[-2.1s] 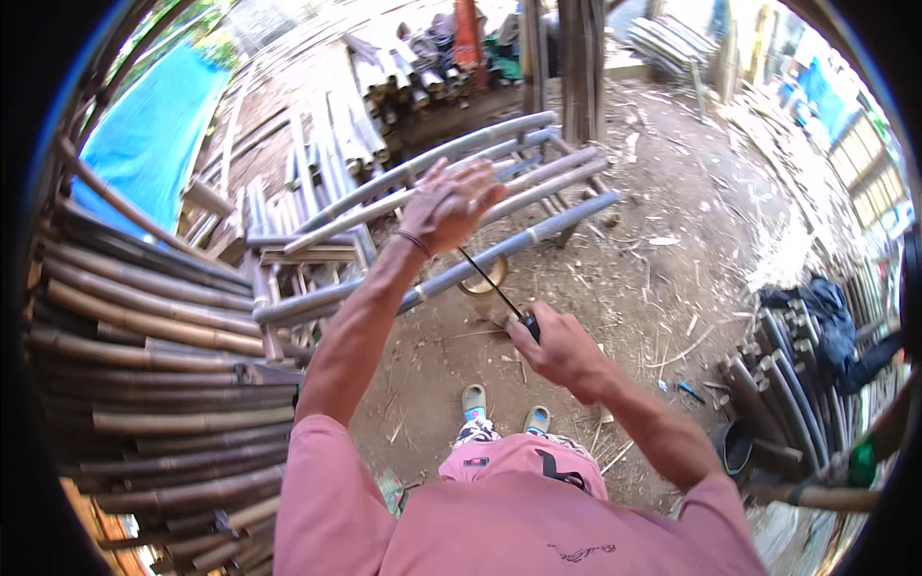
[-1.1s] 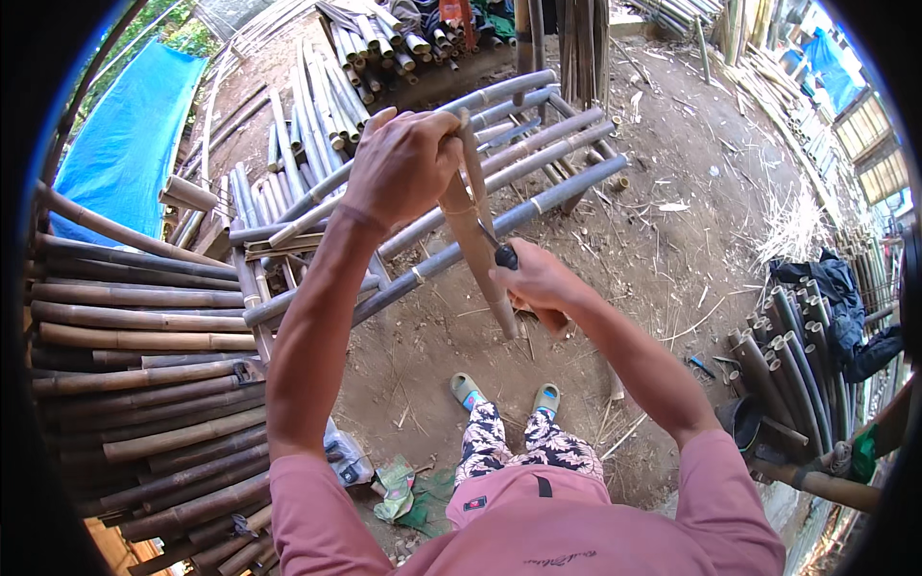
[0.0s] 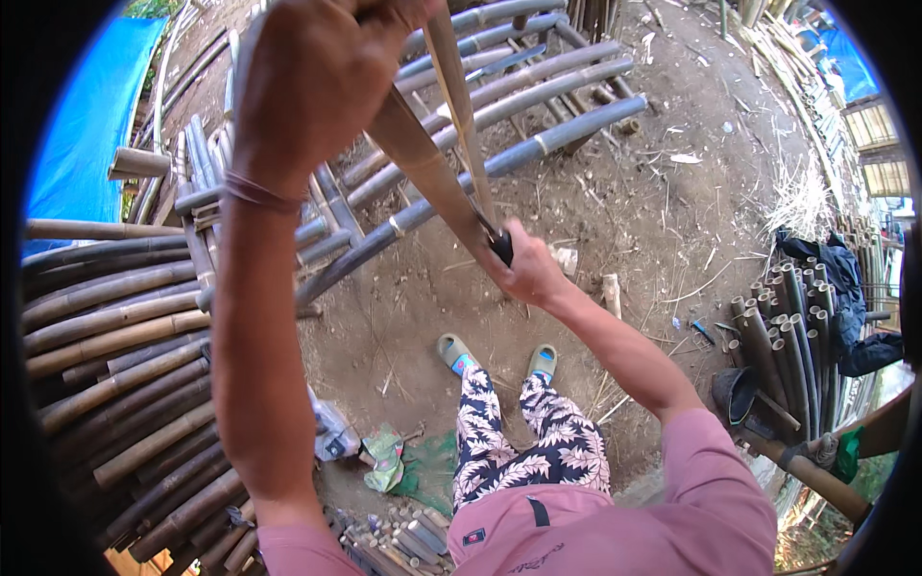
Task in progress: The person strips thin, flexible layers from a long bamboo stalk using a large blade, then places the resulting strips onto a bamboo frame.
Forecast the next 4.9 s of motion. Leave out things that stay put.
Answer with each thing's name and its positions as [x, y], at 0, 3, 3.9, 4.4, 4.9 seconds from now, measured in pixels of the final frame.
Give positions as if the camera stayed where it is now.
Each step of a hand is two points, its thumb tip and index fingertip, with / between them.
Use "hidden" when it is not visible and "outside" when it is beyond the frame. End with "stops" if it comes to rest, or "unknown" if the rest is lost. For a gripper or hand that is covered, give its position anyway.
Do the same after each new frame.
machete with black and wooden handle: [491, 233] [516, 328] [686, 209] [391, 13] [332, 121]
split bamboo length with pale inner face: [439, 187] hidden hidden [229, 382] [239, 238]
dark brown split bamboo half: hidden hidden [722, 390] [373, 153] [417, 131]
right hand: [486, 251]/[502, 236] [524, 351]/[535, 346] [652, 355]/[657, 287] [449, 165]/[439, 121] [374, 132]/[374, 120]

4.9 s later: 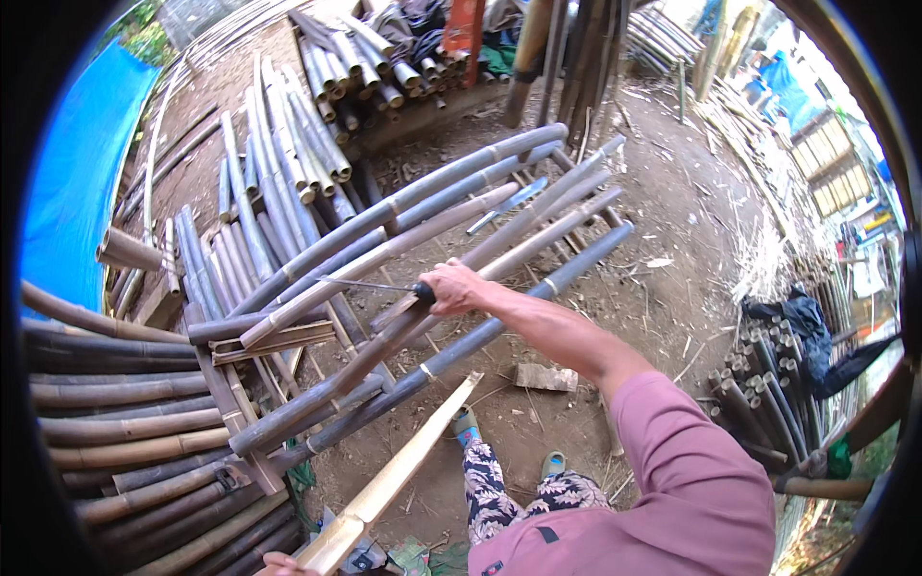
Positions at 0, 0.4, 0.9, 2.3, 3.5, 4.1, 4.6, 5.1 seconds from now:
machete with black and wooden handle: [386, 287] [377, 282] [487, 316] [713, 496] [749, 454] [717, 491] [710, 499] [684, 537]
split bamboo length with pale inner face: [396, 472] [358, 448] [392, 418] [674, 496] [667, 480] [671, 501] [668, 511] [658, 510]
dark brown split bamboo half: [454, 288] [452, 271] [479, 256] stops
left hand: outside/[264, 571] outside/[275, 541] [352, 484]/[335, 445] [670, 498]/[681, 490] [655, 478]/[661, 469] [651, 507]/[660, 503] [653, 512]/[658, 508] [637, 524]/[640, 519]
right hand: [435, 306]/[430, 290] [419, 297]/[413, 283] [504, 367]/[510, 344] [713, 537]/[711, 506] [741, 500]/[729, 478] [719, 541]/[708, 511] [709, 546]/[703, 519] [690, 569]/[690, 538]

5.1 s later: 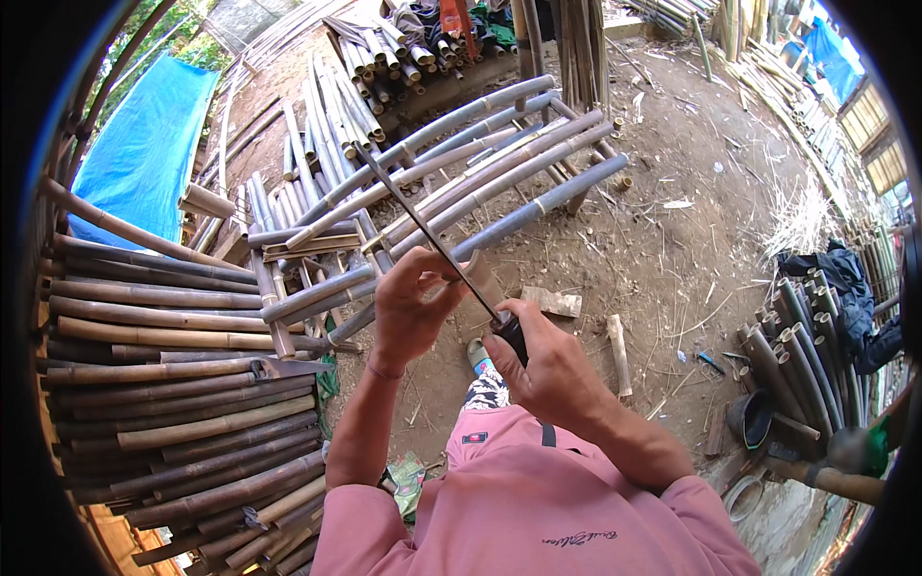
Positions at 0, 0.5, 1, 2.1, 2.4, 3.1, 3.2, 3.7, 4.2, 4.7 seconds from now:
machete with black and wooden handle: [444, 253] [445, 264] [477, 253] [529, 239] [602, 255] [605, 275] [607, 280] [574, 312] [584, 274] [571, 268]
split bamboo length with pale inner face: [478, 278] [480, 283] [489, 293] [443, 265] [444, 260] [404, 302] [407, 315] [382, 308] [410, 261] [476, 292]
left hand: [452, 284]/[444, 267] [450, 291]/[444, 273] [476, 296]/[460, 268] [399, 257]/[395, 233] [392, 254]/[390, 235] [348, 316]/[344, 299] [335, 347]/[341, 331] [313, 333]/[315, 320] [360, 257]/[351, 243] [481, 317]/[466, 297]
right hand: [488, 343]/[504, 311] [487, 350]/[508, 316] [516, 340]/[530, 320] [551, 333]/[562, 313] [603, 319]/[603, 311] [605, 332]/[604, 323] [609, 335]/[606, 329] [575, 360]/[580, 350] [568, 336]/[578, 324] [571, 337]/[568, 326]

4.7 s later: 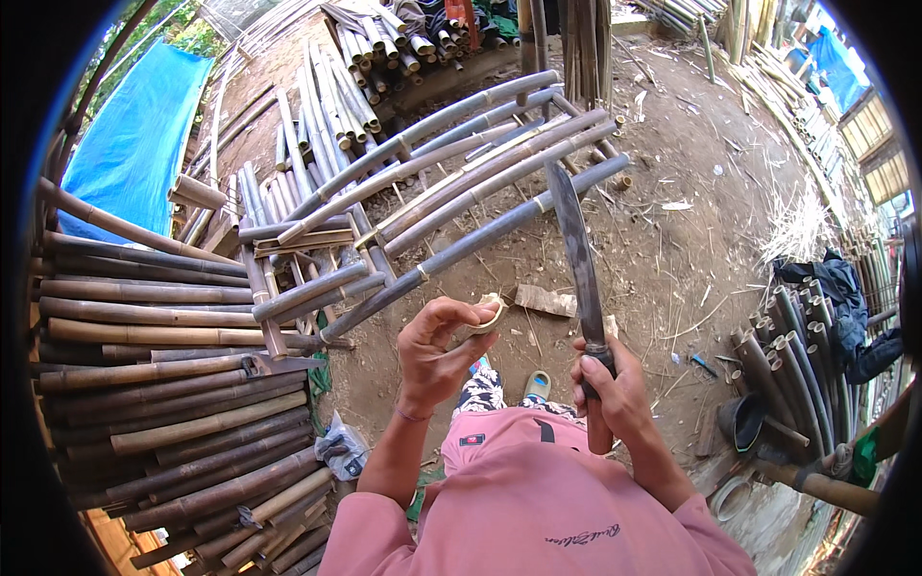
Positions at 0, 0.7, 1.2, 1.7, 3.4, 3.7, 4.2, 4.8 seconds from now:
machete with black and wooden handle: [585, 288] [568, 286] [561, 281] [565, 290] [454, 313] [466, 292] [453, 299] [449, 300]
split bamboo length with pale inner face: [487, 312] [488, 320] [496, 322] [509, 333] [477, 319] [463, 315] [471, 309] [477, 306]
left hand: [491, 338]/[477, 319] [490, 348]/[484, 320] [498, 359]/[496, 325] [512, 380]/[517, 353] [470, 345]/[468, 325] [473, 324]/[465, 309] [472, 331]/[470, 310] [467, 332]/[461, 303]
right hand: [583, 360]/[578, 346] [554, 365]/[560, 341] [547, 368]/[556, 340] [556, 381]/[562, 353] [507, 405]/[527, 373] [507, 378]/[524, 354] [508, 388]/[531, 365] [503, 392]/[532, 370]

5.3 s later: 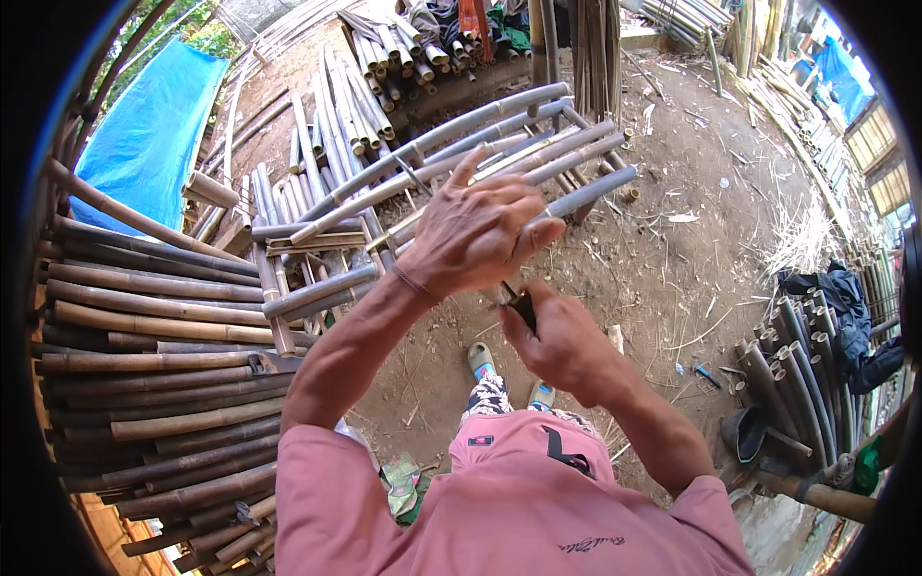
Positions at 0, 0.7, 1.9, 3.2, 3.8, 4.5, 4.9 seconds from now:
machete with black and wooden handle: [483, 259] [490, 270] [480, 222] [507, 260] [510, 282] [519, 283] [527, 314]
split bamboo length with pale inner face: [504, 288] [461, 256] [439, 180] [470, 204] [475, 215] [489, 233] [489, 239]
thin flexible bamboo strip: hidden [467, 228] [439, 142] [473, 178] [484, 201] [499, 221] [498, 229]
left hand: [560, 216]/[542, 199] [443, 170]/[447, 172] [420, 73]/[412, 77] [452, 113]/[446, 121] [471, 204]/[469, 202] [501, 208]/[498, 214] [497, 205]/[494, 211]
right hand: [508, 316]/[524, 300] [493, 300]/[502, 292] [476, 238]/[497, 234] [507, 269]/[518, 269] [512, 294]/[519, 301] [519, 291]/[533, 288] [529, 322]/[539, 321]

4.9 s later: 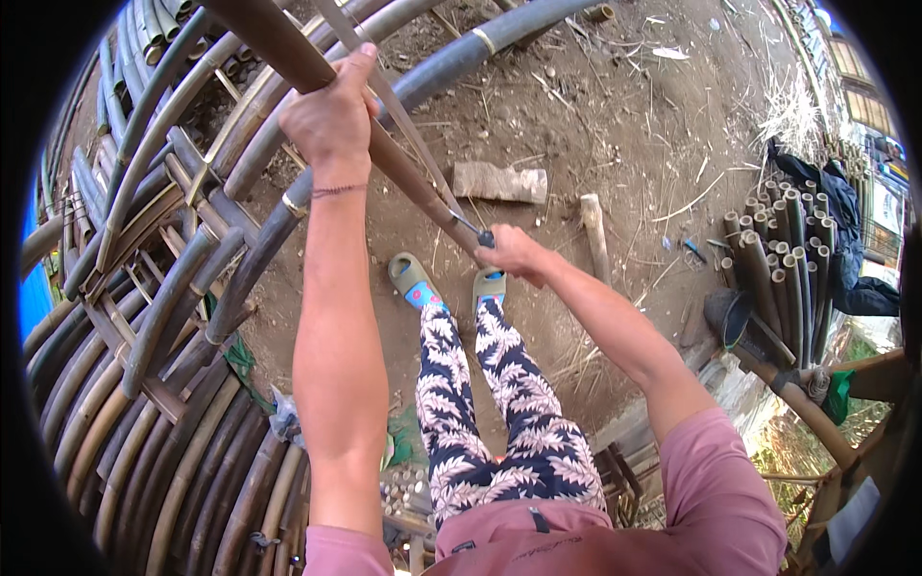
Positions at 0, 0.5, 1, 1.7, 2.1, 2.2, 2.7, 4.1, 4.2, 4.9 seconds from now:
machete with black and wooden handle: [475, 232] [457, 208] [500, 255] [490, 267] [644, 257] [631, 218] [250, 220] [868, 445] hidden hidden
split bamboo length with pale inner face: [377, 144] [386, 151] [408, 145] [346, 229] [224, 407] [233, 418] [204, 405] hidden hidden hidden
thin flexible bamboo strip: [396, 112] [400, 116] [430, 126] [326, 207] [258, 345] [259, 351] [277, 322] [436, 534] [448, 563] [448, 563]
left hand: [384, 47]/[377, 65] [372, 46]/[362, 65] [382, 18]/[385, 35] [227, 173]/[243, 183] [96, 452]/[109, 456] [132, 442]/[146, 443] [162, 399]/[182, 406] unknown
right hand: [485, 251]/[498, 238] [457, 234]/[471, 225] [500, 273]/[512, 269] [500, 287]/[513, 275] [613, 288]/[619, 289] [610, 277]/[620, 254] [326, 264]/[313, 229] outside/[592, 520] outside/[762, 525] unknown

